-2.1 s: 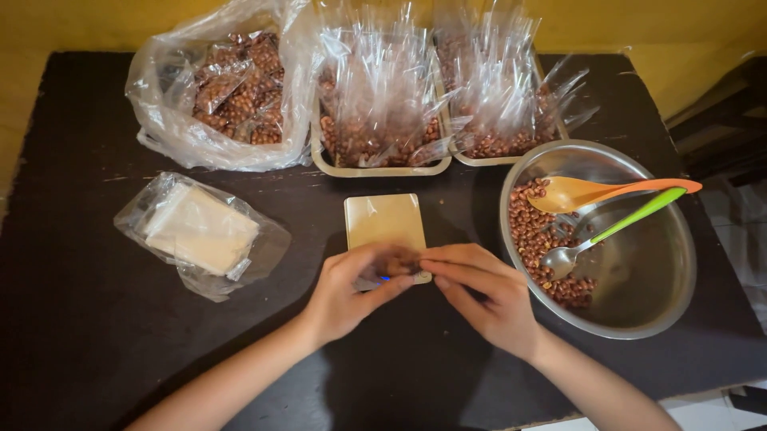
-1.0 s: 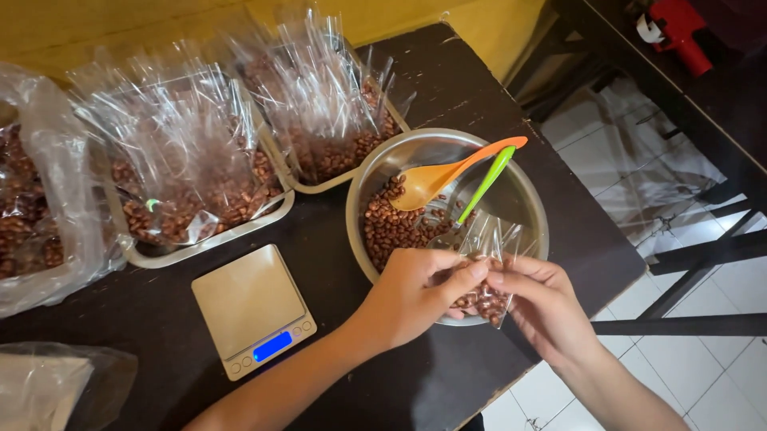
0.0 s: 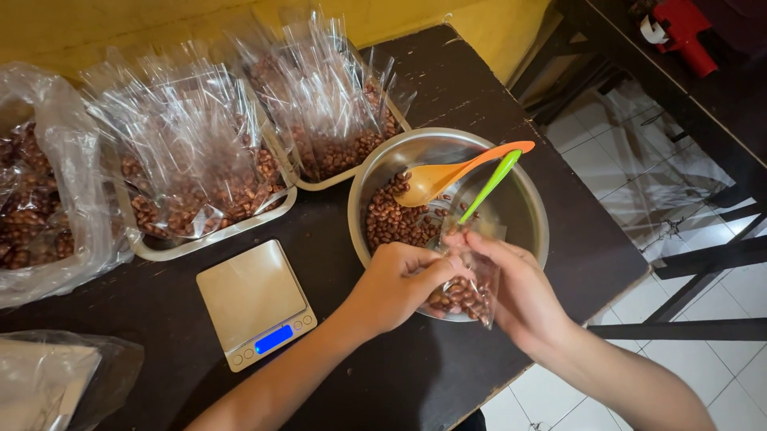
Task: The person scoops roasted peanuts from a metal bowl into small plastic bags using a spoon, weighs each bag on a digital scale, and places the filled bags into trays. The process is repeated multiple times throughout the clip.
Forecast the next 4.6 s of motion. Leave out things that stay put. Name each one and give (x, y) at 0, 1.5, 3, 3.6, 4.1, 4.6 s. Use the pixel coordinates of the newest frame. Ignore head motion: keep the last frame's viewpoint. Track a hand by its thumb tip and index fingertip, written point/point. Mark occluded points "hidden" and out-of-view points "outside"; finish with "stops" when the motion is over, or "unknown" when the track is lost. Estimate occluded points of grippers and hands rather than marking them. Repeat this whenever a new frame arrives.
small clear plastic peanut bag: (467, 278) (442, 278) (358, 277) (251, 317) (250, 303) (244, 296)
left hand: (462, 265)/(473, 280) (437, 267)/(440, 288) (350, 297)/(351, 269) (248, 316)/(251, 308) (237, 315)/(228, 288) (204, 314)/(211, 283)
right hand: (469, 239)/(447, 241) (475, 197)/(429, 205) (382, 274)/(360, 270) (269, 309)/(250, 293) (278, 292)/(254, 268) (295, 290)/(266, 285)

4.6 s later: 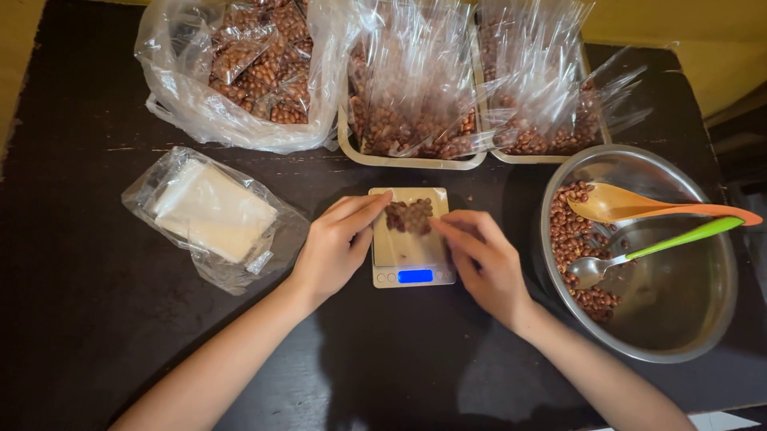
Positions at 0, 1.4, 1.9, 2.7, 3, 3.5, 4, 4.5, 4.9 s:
small clear plastic peanut bag: (409, 223) (412, 228) (430, 264) (421, 145) (414, 149) (421, 129) hidden hidden hidden
left hand: (364, 222)/(389, 198) (368, 226)/(396, 221) (389, 262)/(414, 266) (384, 245)/(406, 229) (401, 222)/(410, 195) (421, 198)/(417, 159) (230, 264)/(241, 256) (199, 263)/(212, 234) (219, 272)/(226, 248)
right hand: (454, 240)/(435, 222) (438, 249)/(432, 232) (465, 267)/(443, 271) (448, 148)/(429, 151) (439, 148)/(424, 151) (439, 133)/(421, 122) (296, 259)/(256, 248) (233, 231)/(248, 230) (242, 250)/(245, 245)

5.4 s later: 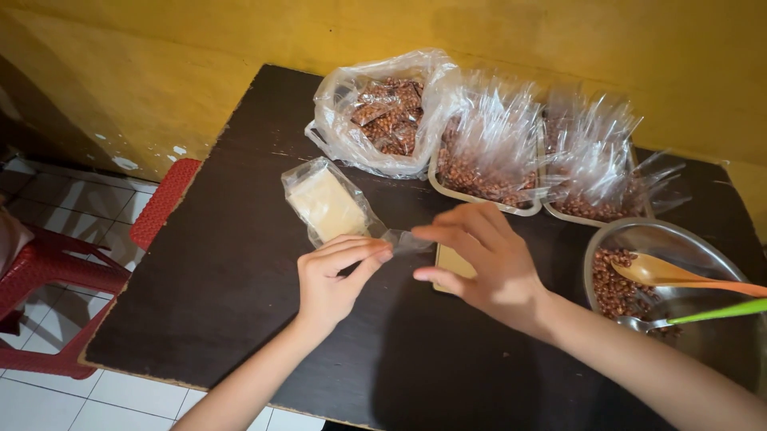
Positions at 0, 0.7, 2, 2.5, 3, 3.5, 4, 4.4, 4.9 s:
small clear plastic peanut bag: (401, 244) (440, 273) (585, 291) (621, 280) (606, 271) (609, 278) (640, 285) (650, 301) (626, 277)
green-handled metal spoon: (695, 316) (695, 316) (695, 316) (668, 324) outside (703, 316) outside outside outside
left hand: (388, 254)/(389, 249) (435, 282)/(442, 275) (560, 278)/(586, 270) (613, 270)/(614, 277) (587, 266)/(601, 261) (588, 264)/(602, 261) (606, 261)/(634, 269) (606, 307)/(653, 318) (633, 294)/(648, 271)
right hand: (414, 270)/(416, 232) (476, 284)/(477, 283) (667, 360)/(645, 335) (735, 301)/(755, 349) outside outside outside outside outside

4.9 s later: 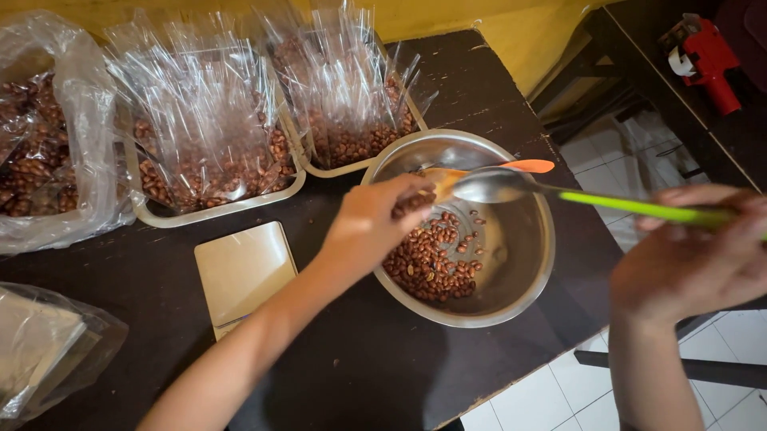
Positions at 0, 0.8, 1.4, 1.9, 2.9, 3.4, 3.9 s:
small clear plastic peanut bag: (413, 201) (409, 211) (420, 214) (436, 232) (445, 230) (441, 234) (424, 222)
green-handled metal spoon: (605, 201) (468, 219) (574, 181) (558, 201) (552, 169) (552, 177) (624, 169)
left hand: (423, 217)/(429, 185) (394, 205)/(409, 196) (413, 213)/(426, 193) (444, 262)/(458, 223) (454, 259)/(455, 229) (455, 258)/(458, 239) (441, 246)/(448, 222)
right hand: (756, 218)/(731, 201) (508, 176)/(501, 173) (667, 134)/(662, 148) (671, 205)/(675, 181) (653, 120)/(648, 127) (638, 115)/(627, 134) outside/(721, 168)

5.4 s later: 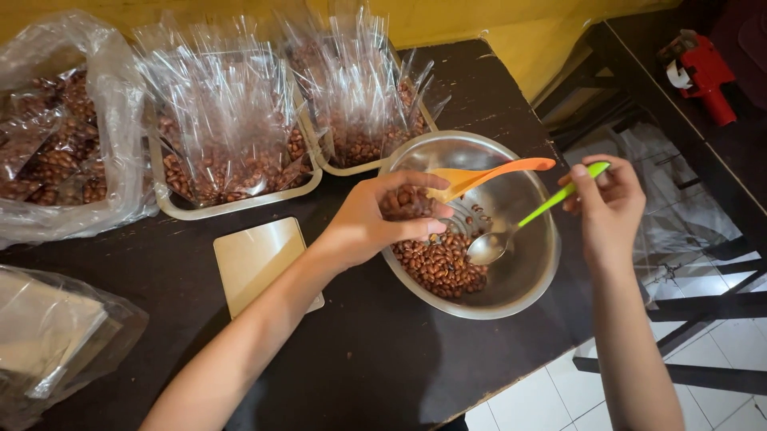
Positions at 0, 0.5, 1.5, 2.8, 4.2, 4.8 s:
small clear plastic peanut bag: (411, 201) (397, 219) (262, 252) (266, 254) (346, 231) (421, 223)
green-handled metal spoon: (537, 212) (491, 198) (491, 198) (491, 198) (499, 206) (560, 175)
left hand: (439, 227)/(446, 189) (416, 249)/(417, 207) (239, 267)/(245, 271) (236, 269)/(234, 263) (374, 233)/(378, 208) (443, 243)/(436, 220)
right hand: (576, 167)/(585, 164) (543, 170)/(552, 160) (295, 255)/(282, 250) (315, 266)/(275, 239) (520, 151)/(536, 148) (623, 112)/(622, 118)

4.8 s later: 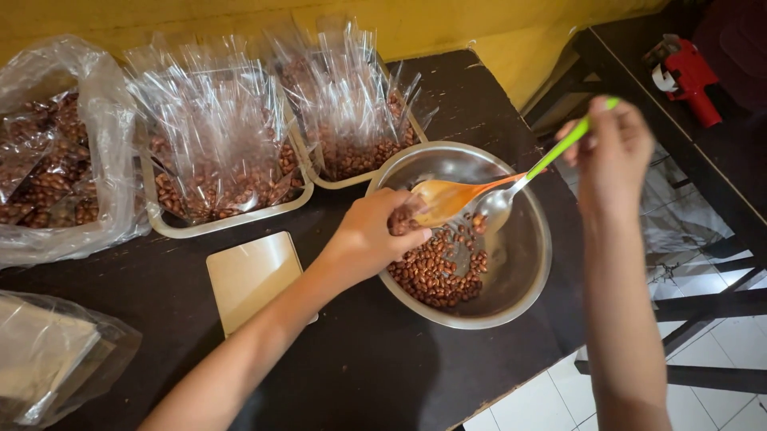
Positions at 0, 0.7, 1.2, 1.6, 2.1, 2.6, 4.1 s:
small clear plastic peanut bag: (407, 215) (427, 233) (404, 255) (363, 268) (295, 275) (267, 262) (274, 273)
green-handled metal spoon: (539, 166) (595, 118) (490, 200) (477, 204) stops
orange plastic spoon: (470, 192) (478, 190) (470, 174) stops
left hand: (428, 233)/(421, 213) (453, 254)/(458, 238) (431, 292)/(435, 266) (390, 298)/(393, 277) (334, 302)/(319, 247) (248, 273)/(250, 276) (256, 282)/(252, 278)
right hand: (595, 103)/(594, 110) (726, 64)/(714, 70) (521, 155)/(532, 141) (461, 175)/(460, 158) (303, 272)/(300, 270) (305, 274)/(282, 270) (294, 268)/(287, 264)

